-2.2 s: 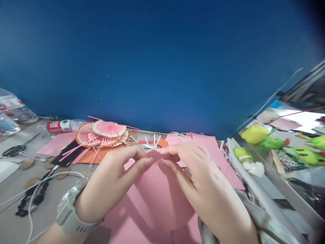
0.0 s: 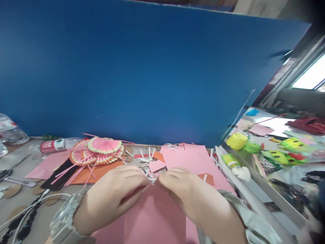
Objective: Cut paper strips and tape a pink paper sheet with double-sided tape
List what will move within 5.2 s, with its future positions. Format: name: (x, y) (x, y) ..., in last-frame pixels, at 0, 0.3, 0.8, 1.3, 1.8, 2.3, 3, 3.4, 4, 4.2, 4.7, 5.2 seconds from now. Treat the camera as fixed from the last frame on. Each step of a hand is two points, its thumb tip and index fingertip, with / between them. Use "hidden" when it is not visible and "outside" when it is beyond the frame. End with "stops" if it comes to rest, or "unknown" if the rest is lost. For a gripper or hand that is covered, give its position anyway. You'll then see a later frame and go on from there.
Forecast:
pink paper sheet: (155, 216) (156, 215) (160, 213) (154, 205) (150, 214) (162, 215) (163, 198) (174, 206) (173, 189) (159, 197) (154, 182) (160, 192)
left hand: (143, 186)/(147, 194) (124, 171)/(128, 173) (154, 186)/(155, 188) (136, 181)/(137, 188) (144, 185)/(150, 185) (144, 187)/(145, 194) (140, 182)/(147, 184) (138, 187)/(151, 186) (151, 191)/(150, 192) (141, 180)/(143, 188) (129, 172)/(131, 185) (131, 174)/(131, 182)
right hand: (173, 184)/(163, 194) (191, 188)/(176, 197) (177, 187)/(160, 191) (188, 183)/(187, 194) (168, 186)/(157, 189) (179, 182)/(184, 193) (176, 176)/(172, 180) (189, 184)/(180, 194) (212, 172)/(208, 174) (200, 178)/(190, 182) (179, 182)/(185, 146) (181, 179)/(185, 183)

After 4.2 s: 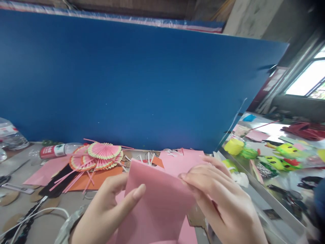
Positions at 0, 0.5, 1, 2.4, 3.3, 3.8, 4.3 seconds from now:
pink paper sheet: (158, 202) (154, 187) (159, 197) (156, 207) (154, 205) (155, 223) (164, 228)
left hand: (141, 186)/(143, 194) (130, 177)/(131, 190) (132, 180)/(131, 188) (149, 182)/(153, 179) (117, 166)/(121, 185) (147, 189)/(157, 186) (134, 189)/(137, 193)
right hand: (196, 183)/(187, 187) (177, 187)/(181, 153) (179, 184)/(183, 189) (168, 179)/(163, 187) (170, 181)/(164, 188) (166, 187)/(157, 192) (175, 187)/(170, 200)

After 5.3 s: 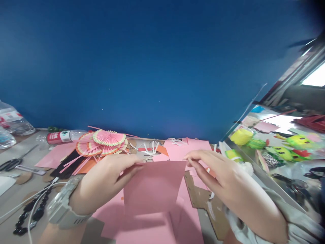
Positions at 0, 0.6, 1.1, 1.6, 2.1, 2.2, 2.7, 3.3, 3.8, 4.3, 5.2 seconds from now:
pink paper sheet: (152, 188) (159, 188) (168, 177) (157, 175) (142, 174) (142, 170) (160, 185) (164, 196) (158, 202) (165, 202) (164, 198)
left hand: (137, 163)/(143, 169) (148, 169)/(154, 171) (147, 168)/(150, 158) (143, 161)/(143, 159) (140, 151)/(145, 147) (140, 150)/(145, 146) (156, 187)/(158, 160) (148, 172)/(144, 179) (160, 184)/(154, 181) (160, 175)/(158, 186) (155, 167)/(146, 181)
right hand: (198, 159)/(190, 163) (167, 168)/(163, 175) (179, 163)/(170, 168) (206, 152)/(199, 152) (158, 175)/(149, 151) (158, 174)/(150, 153) (179, 158)/(177, 171) (169, 170)/(177, 183) (170, 165)/(168, 166) (165, 168)/(166, 172) (179, 154)/(185, 168)

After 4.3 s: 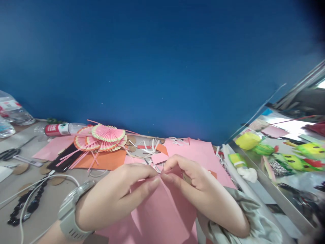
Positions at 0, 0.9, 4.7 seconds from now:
pink paper sheet: (160, 211) (159, 209) (150, 170)
left hand: (156, 181)/(154, 192) (152, 171)/(141, 186) (141, 156)/(132, 162)
right hand: (163, 173)/(164, 177) (180, 159)/(186, 176) (174, 149)/(180, 159)

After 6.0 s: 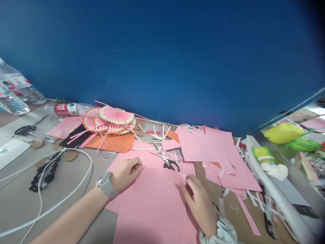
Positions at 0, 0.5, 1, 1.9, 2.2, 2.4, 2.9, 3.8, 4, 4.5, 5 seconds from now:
pink paper sheet: (157, 197) (152, 205) (149, 202) (146, 204) stops
left hand: (143, 165)/(140, 170) (138, 161)/(136, 169) (135, 157)/(135, 164) (136, 153)/(135, 161) stops
right hand: (181, 181)/(188, 190) (172, 196)/(181, 209) (170, 194)/(180, 206) (167, 193)/(178, 205) (168, 194)/(173, 192) (168, 198)/(168, 185) (164, 208)/(167, 185) stops

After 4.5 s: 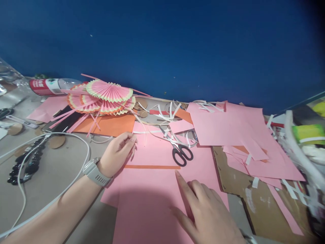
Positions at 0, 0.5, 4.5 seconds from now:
left hand: (135, 137)/(135, 147) (135, 137)/(135, 147) (174, 154)/(169, 144)
right hand: (173, 204)/(177, 175) (173, 203)/(178, 173) (214, 113)/(204, 121)

